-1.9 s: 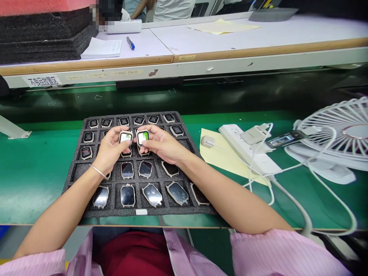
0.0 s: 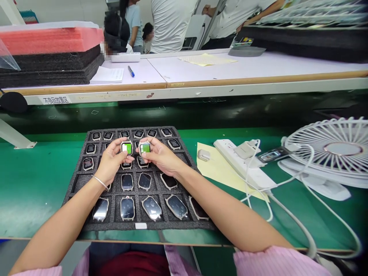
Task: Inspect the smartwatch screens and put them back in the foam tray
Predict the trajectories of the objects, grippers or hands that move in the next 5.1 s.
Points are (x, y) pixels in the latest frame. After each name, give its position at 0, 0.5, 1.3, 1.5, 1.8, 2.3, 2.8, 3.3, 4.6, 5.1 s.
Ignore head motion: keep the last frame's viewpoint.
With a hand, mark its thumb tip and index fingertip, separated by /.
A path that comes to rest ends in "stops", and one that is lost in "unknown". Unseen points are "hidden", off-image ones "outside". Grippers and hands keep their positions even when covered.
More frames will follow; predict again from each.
square smartwatch body with silver case: (127, 148) (129, 150) (129, 147) (130, 150) (130, 150) (128, 152) (133, 152) (166, 158) (157, 166) hidden
square smartwatch body with silver case: (145, 148) (146, 150) (144, 147) (146, 150) (146, 149) (146, 151) (149, 145) (181, 156) (180, 159) (180, 159)
square smartwatch body with silver case: (108, 186) (108, 186) (108, 186) (108, 186) (108, 186) (108, 186) hidden hidden (104, 182) (123, 150)
square smartwatch body with silver case: (127, 182) (127, 182) (127, 182) (127, 182) (127, 182) (127, 182) (127, 182) (127, 182) (128, 185) (135, 153)
left hand: (131, 152)/(126, 140) (131, 150)/(128, 141) (132, 155)/(127, 138) (131, 150)/(129, 140) (130, 155)/(130, 141) (130, 149)/(128, 144) (139, 162)/(132, 141) (167, 165)/(164, 152) (107, 183)/(106, 182) (132, 154)/(129, 149)
right hand: (139, 156)/(141, 143) (141, 147)/(142, 144) (142, 157)/(141, 141) (142, 149)/(143, 144) (143, 156)/(143, 144) (142, 147)/(142, 144) (148, 154)/(146, 135) (182, 164)/(178, 152) (128, 187)/(128, 186) (137, 156)/(132, 146)

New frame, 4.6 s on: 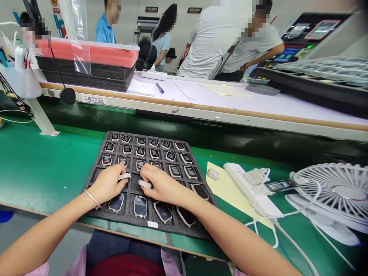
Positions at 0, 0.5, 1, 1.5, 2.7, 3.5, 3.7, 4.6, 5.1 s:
square smartwatch body with silver case: (124, 176) (147, 150) (145, 154) (147, 157) (148, 158) (149, 158) (149, 157) (150, 158) (151, 155)
square smartwatch body with silver case: (145, 184) (158, 156) (161, 159) (160, 162) (163, 162) (164, 161) (163, 161) (163, 162) (161, 159)
left hand: (125, 178)/(124, 177) (153, 156)/(150, 151) (148, 159)/(147, 153) (150, 162)/(149, 153) (152, 162)/(150, 153) (153, 162)/(150, 153) (153, 163)/(151, 153) (154, 163)/(151, 153) (155, 158)/(148, 149)
right hand: (144, 185)/(145, 184) (161, 158)/(154, 149) (164, 162)/(155, 153) (165, 164)/(154, 155) (170, 164)/(157, 154) (170, 164)/(158, 154) (170, 163)/(159, 154) (169, 163)/(157, 154) (165, 157)/(156, 151)

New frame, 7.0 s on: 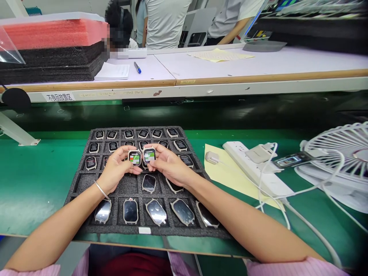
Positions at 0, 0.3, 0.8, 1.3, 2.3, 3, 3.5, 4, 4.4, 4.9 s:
square smartwatch body with silver case: (135, 158) (135, 159) (136, 160) (135, 159) (143, 168) (119, 164) hidden (126, 115) (133, 124) (138, 124)
square smartwatch body with silver case: (149, 156) (150, 157) (151, 157) (150, 157) (151, 151) hidden hidden (180, 104) (158, 122) (160, 119)
left hand: (136, 164)/(134, 150) (136, 155)/(135, 151) (136, 160)/(136, 152) (136, 159)/(135, 150) (155, 192)/(155, 150) unknown
right hand: (148, 164)/(144, 148) (149, 152)/(146, 150) (148, 156)/(145, 150) (148, 161)/(145, 150) (148, 160)/(143, 141) unknown

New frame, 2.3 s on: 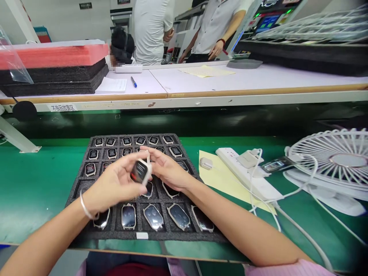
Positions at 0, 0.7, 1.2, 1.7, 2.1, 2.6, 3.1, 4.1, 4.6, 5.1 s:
square smartwatch body with silver case: (140, 172) (117, 165) hidden (124, 124) (130, 132) (135, 132) (136, 132) (135, 134) (133, 135) (137, 137)
square smartwatch body with silver case: (148, 157) hidden hidden (171, 115) (153, 130) (154, 128) (153, 131) (150, 131) (150, 132) (154, 133)

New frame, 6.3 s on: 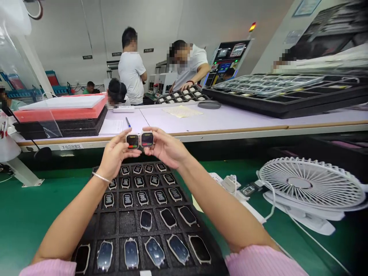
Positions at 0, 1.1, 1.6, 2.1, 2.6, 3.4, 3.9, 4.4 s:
square smartwatch body with silver case: (133, 141) (139, 91) (133, 168) (134, 176) stops
square smartwatch body with silver case: (147, 139) (162, 87) (146, 167) (145, 174) stops
left hand: (131, 145)/(132, 129) (148, 102)/(139, 73) (139, 174)/(134, 156) (139, 180)/(135, 167) (138, 179)/(135, 169) (135, 180)/(132, 172) stops
right hand: (149, 133)/(144, 131) (162, 99)/(156, 75) (146, 174)/(142, 159) (145, 179)/(141, 168) stops

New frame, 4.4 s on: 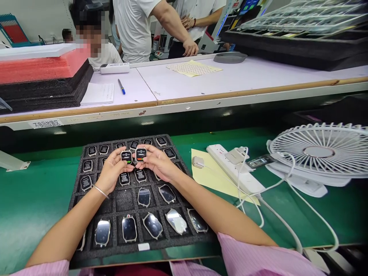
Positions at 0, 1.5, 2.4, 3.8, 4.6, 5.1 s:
square smartwatch body with silver case: (127, 156) (127, 156) (129, 157) (109, 171) (79, 207) (79, 207)
square smartwatch body with silver case: (141, 154) (140, 153) (142, 155) (131, 171) (103, 203) (103, 203)
left hand: (129, 161)/(126, 148) (130, 162)/(125, 147) (131, 162)/(127, 148) (115, 182)/(111, 160) (81, 211)/(76, 192) (150, 201)/(141, 191)
right hand: (142, 160)/(138, 148) (142, 161)/(138, 146) (140, 162)/(138, 149) (131, 185)/(125, 163) (135, 191)/(132, 184) (157, 194)/(163, 193)

